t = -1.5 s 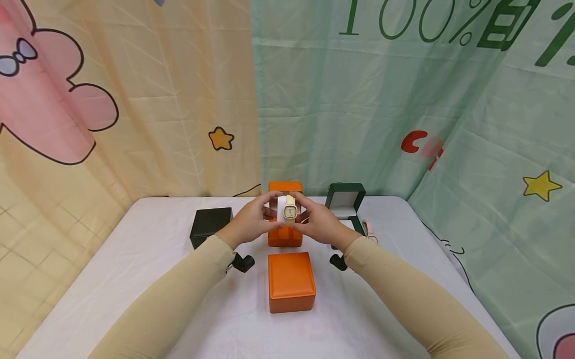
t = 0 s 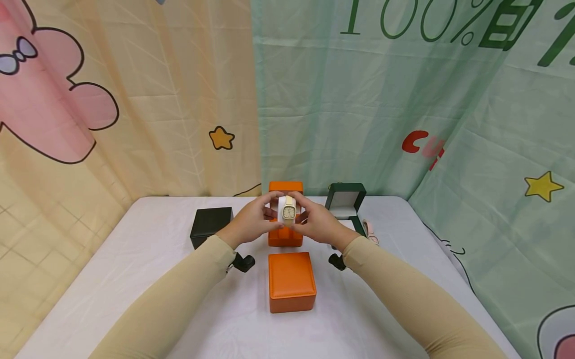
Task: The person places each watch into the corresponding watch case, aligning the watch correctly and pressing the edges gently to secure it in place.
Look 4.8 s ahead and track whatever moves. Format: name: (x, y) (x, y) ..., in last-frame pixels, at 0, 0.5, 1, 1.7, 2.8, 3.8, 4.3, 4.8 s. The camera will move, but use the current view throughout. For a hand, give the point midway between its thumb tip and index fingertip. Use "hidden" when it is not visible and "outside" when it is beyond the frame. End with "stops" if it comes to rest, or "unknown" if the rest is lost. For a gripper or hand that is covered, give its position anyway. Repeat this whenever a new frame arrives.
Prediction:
right hand: (283, 211) (282, 211) (281, 215) (282, 214) (289, 214) (290, 216) (289, 219) (288, 222)

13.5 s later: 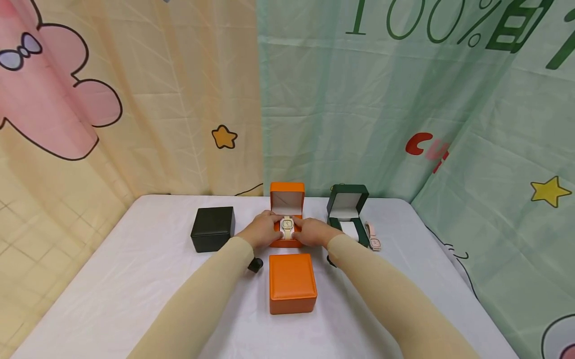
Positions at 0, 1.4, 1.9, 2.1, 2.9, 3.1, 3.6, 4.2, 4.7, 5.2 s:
left hand: (281, 226) (277, 219) (269, 185) (270, 184) (273, 190) (274, 192) (275, 198) (274, 205) (274, 209) (274, 213)
right hand: (290, 227) (297, 221) (298, 183) (297, 182) (296, 186) (296, 188) (297, 195) (296, 203) (296, 207) (296, 213)

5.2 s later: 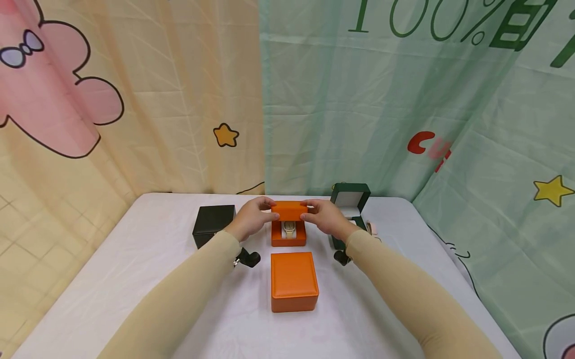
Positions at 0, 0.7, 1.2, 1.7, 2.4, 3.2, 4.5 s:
left hand: (276, 212) (275, 218) (275, 223) (275, 227) (275, 227) (289, 208) (344, 222)
right hand: (298, 211) (299, 219) (299, 225) (298, 229) (298, 228) (363, 216) (372, 241)

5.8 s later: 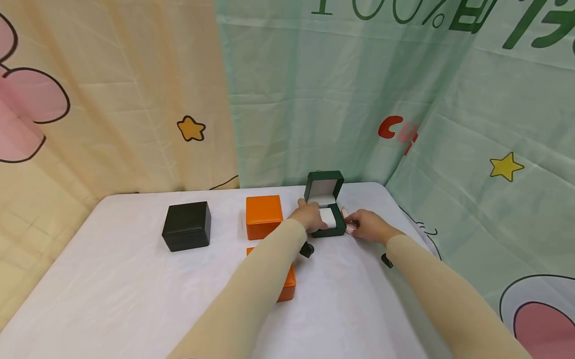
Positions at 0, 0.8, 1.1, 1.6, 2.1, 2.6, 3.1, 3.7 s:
pink watch: (350, 227) (349, 227) (349, 227) (349, 226) (351, 223) (350, 221) (352, 215) (348, 212)
white watch cushion: (328, 217) (327, 218) (328, 219) (329, 218) (329, 217) (331, 215) (332, 211) (329, 202)
left hand: (321, 219) (321, 218) (322, 220) (322, 219) (323, 218) (324, 218) (324, 215) (324, 204)
right hand: (348, 229) (346, 228) (346, 229) (346, 227) (348, 225) (348, 222) (349, 215) (345, 212)

